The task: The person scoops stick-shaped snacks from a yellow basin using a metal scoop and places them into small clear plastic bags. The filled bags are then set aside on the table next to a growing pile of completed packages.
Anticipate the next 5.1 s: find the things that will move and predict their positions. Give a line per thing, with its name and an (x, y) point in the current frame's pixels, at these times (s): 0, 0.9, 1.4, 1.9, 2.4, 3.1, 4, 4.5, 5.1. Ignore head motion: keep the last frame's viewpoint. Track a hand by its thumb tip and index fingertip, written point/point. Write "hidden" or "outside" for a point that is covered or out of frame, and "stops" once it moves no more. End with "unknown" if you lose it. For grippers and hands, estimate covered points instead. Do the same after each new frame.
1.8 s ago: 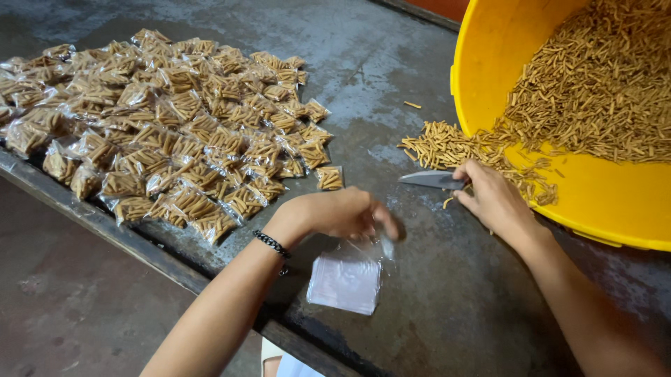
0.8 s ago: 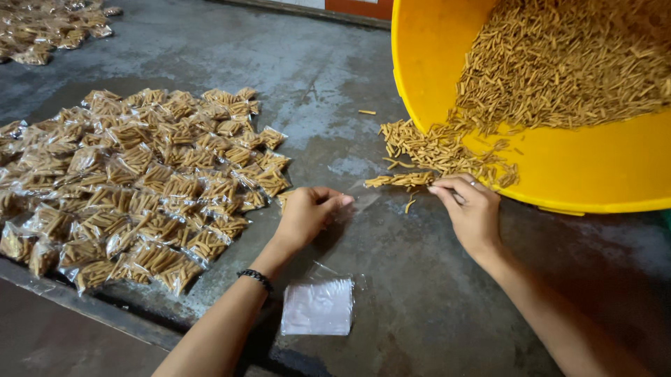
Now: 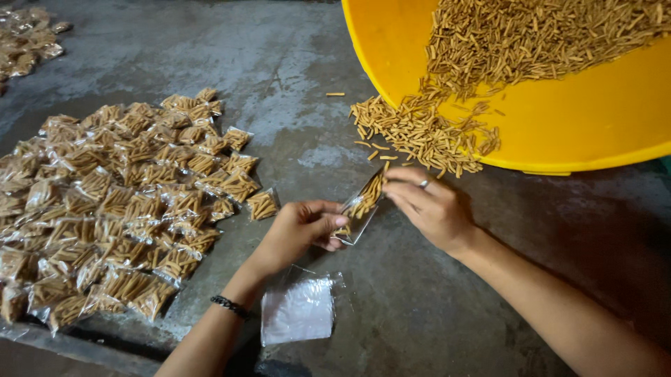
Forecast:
metal scoop: (369, 193) (408, 151) stops
left hand: (346, 221)/(348, 211) (365, 237)/(365, 230) (368, 244)/(367, 233) (366, 241)/(367, 214) (366, 246)/(362, 234) (369, 242)/(367, 239) (357, 235)/(360, 218) (374, 255)/(373, 233) (365, 242)/(365, 233)
right hand: (388, 192)/(382, 190) (414, 168)/(402, 156) (381, 203)/(371, 201) (393, 179)/(381, 177) (374, 205)/(369, 209) (375, 209)/(366, 217) (383, 193)/(377, 190) (370, 211)/(368, 213) (385, 195)/(383, 198)

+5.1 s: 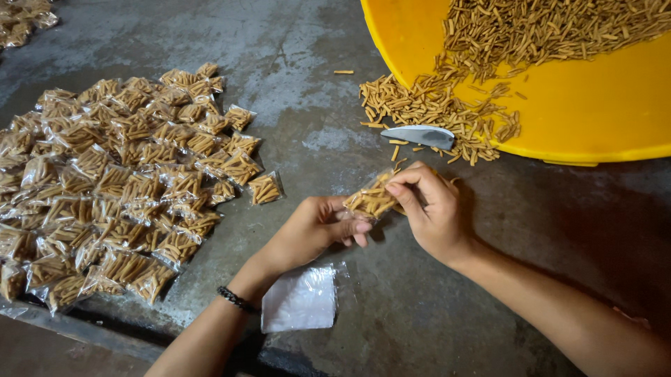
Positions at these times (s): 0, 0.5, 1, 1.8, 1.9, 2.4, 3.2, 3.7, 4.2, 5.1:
small clear snack bag: (369, 203) (375, 216) (372, 219) (370, 226) (359, 219) (349, 224) (354, 231) (364, 232) (363, 216) (369, 195)
left hand: (371, 230)/(372, 221) (371, 231)/(372, 221) (370, 224)/(375, 215) (332, 202)/(375, 179) (383, 236)/(383, 230) (375, 234)/(381, 231) (379, 247)/(386, 239) (379, 255)/(384, 237) (365, 207)/(365, 198) (357, 202)/(373, 199)
right hand: (395, 182)/(392, 185) (387, 190)/(387, 194) (389, 192)/(378, 196) (380, 201)/(374, 197) (367, 203)/(361, 192) (369, 220)/(373, 212) (369, 226)/(367, 228) (371, 223)/(384, 221) (365, 208)/(367, 196) (385, 190)/(388, 204)

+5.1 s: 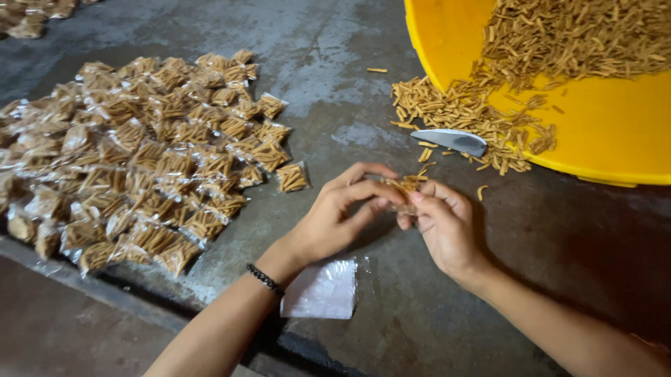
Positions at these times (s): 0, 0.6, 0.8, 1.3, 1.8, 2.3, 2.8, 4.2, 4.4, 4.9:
metal scoop: (451, 140) (451, 140) (451, 140) (451, 140) (443, 135) (429, 184) (446, 138) (417, 165) (417, 169) (435, 150)
small clear snack bag: (403, 193) (400, 205) (378, 186) (246, 218) stops
small clear snack bag: hidden hidden hidden hidden (336, 263) (356, 163) (387, 164) (396, 214) (405, 202) (406, 198)
left hand: (388, 198)/(404, 197) (388, 205)/(403, 200) (367, 190)/(365, 169) (245, 203)/(225, 175) (327, 258)/(321, 254) (350, 172)/(349, 183) (386, 158)/(386, 159) (401, 211)/(414, 196) (396, 216)/(406, 196) (407, 214)/(406, 211)
right hand: (413, 190)/(415, 205) (407, 189)/(417, 201) (412, 181)/(416, 198) (407, 186)/(408, 203) (459, 153)/(461, 134) (462, 185)/(456, 186) (475, 154)/(478, 151) (455, 144)/(453, 143) (452, 156)/(453, 154) (470, 149)/(466, 140)

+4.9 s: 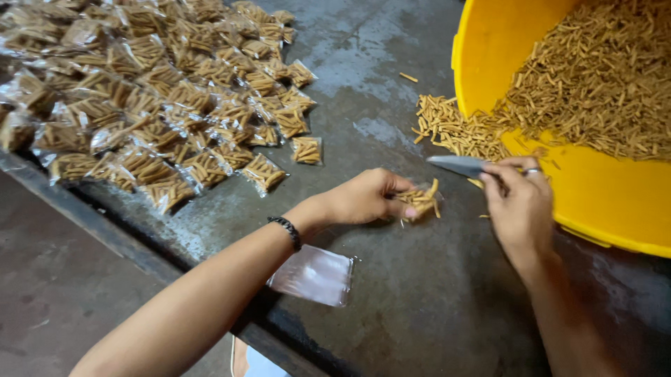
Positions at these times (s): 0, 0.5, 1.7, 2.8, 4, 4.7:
small clear snack bag: (420, 201) (420, 204) (422, 211) (423, 200) (432, 173) (436, 193)
left hand: (418, 216)/(415, 214) (420, 218)/(425, 198) (431, 236)/(441, 199) (428, 223)/(430, 215) (423, 177)/(415, 177) (423, 196)/(445, 187)
right hand: (487, 175)/(485, 165) (445, 186)/(432, 183) (432, 196)/(431, 191) (440, 190)/(436, 178) (435, 187)/(442, 199) (452, 188)/(453, 208)

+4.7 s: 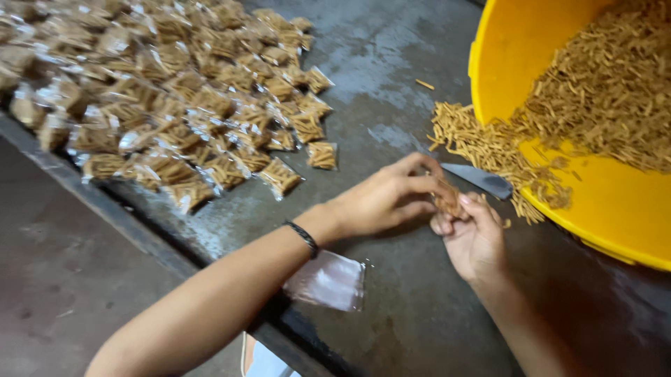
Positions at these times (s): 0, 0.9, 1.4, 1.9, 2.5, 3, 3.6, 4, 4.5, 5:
metal scoop: (478, 179) (468, 178) (456, 182) (459, 184) (460, 182) (388, 225) (495, 162) (431, 171) (416, 185) (437, 182)
small clear snack bag: (280, 177) (285, 173) (288, 171) (289, 169) stops
small clear snack bag: (448, 202) (282, 208) (282, 208) (276, 211) (273, 188) stops
small clear snack bag: hidden (348, 231) (348, 231) (348, 231) (355, 232) (409, 181) (399, 169) (393, 178) (392, 198) (407, 215)
left hand: (434, 205)/(456, 196) (362, 201)/(357, 177) (304, 162)/(300, 142) (306, 226)/(298, 177) (354, 236)/(345, 203) (402, 170)/(399, 174) (391, 157)/(389, 165) (404, 167)/(404, 171) (404, 186)/(403, 191) (417, 209)/(422, 199)
right hand: (465, 197)/(465, 217) (481, 200)/(490, 170) (470, 200)/(468, 191) (472, 198)/(471, 190) (479, 200)/(474, 189) (406, 230)/(404, 222) (488, 172)/(495, 168) (450, 180)/(450, 177) (439, 185)/(439, 180) (454, 186)/(450, 187)

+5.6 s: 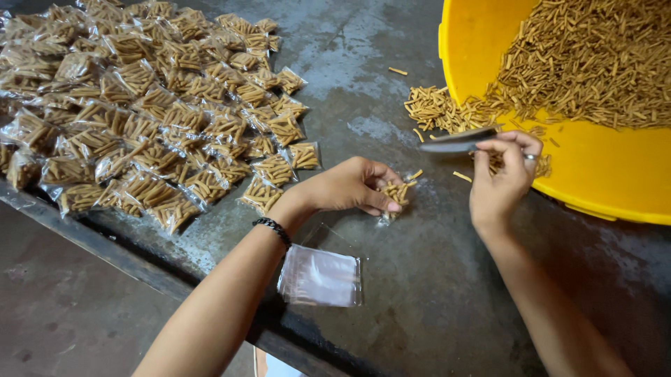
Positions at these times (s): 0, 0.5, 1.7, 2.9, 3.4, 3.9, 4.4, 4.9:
metal scoop: (458, 141) (443, 143) stops
small clear snack bag: (395, 196) (404, 188) (397, 182) (402, 176) (497, 185) (410, 193) (416, 154) (422, 160)
left hand: (401, 212)/(405, 193) (405, 193)/(403, 169) (404, 198)/(399, 192) (403, 189)/(397, 188) (389, 137)/(431, 159) (410, 183)/(412, 175) (404, 156)/(401, 150) (416, 169)/(425, 166)
right hand: (481, 146)/(484, 147) (415, 169)/(413, 165) (444, 156)/(447, 152) (446, 159)/(447, 153) (531, 155)/(521, 168) (432, 156)/(423, 161) (403, 171)/(423, 176) (439, 150)/(437, 161)

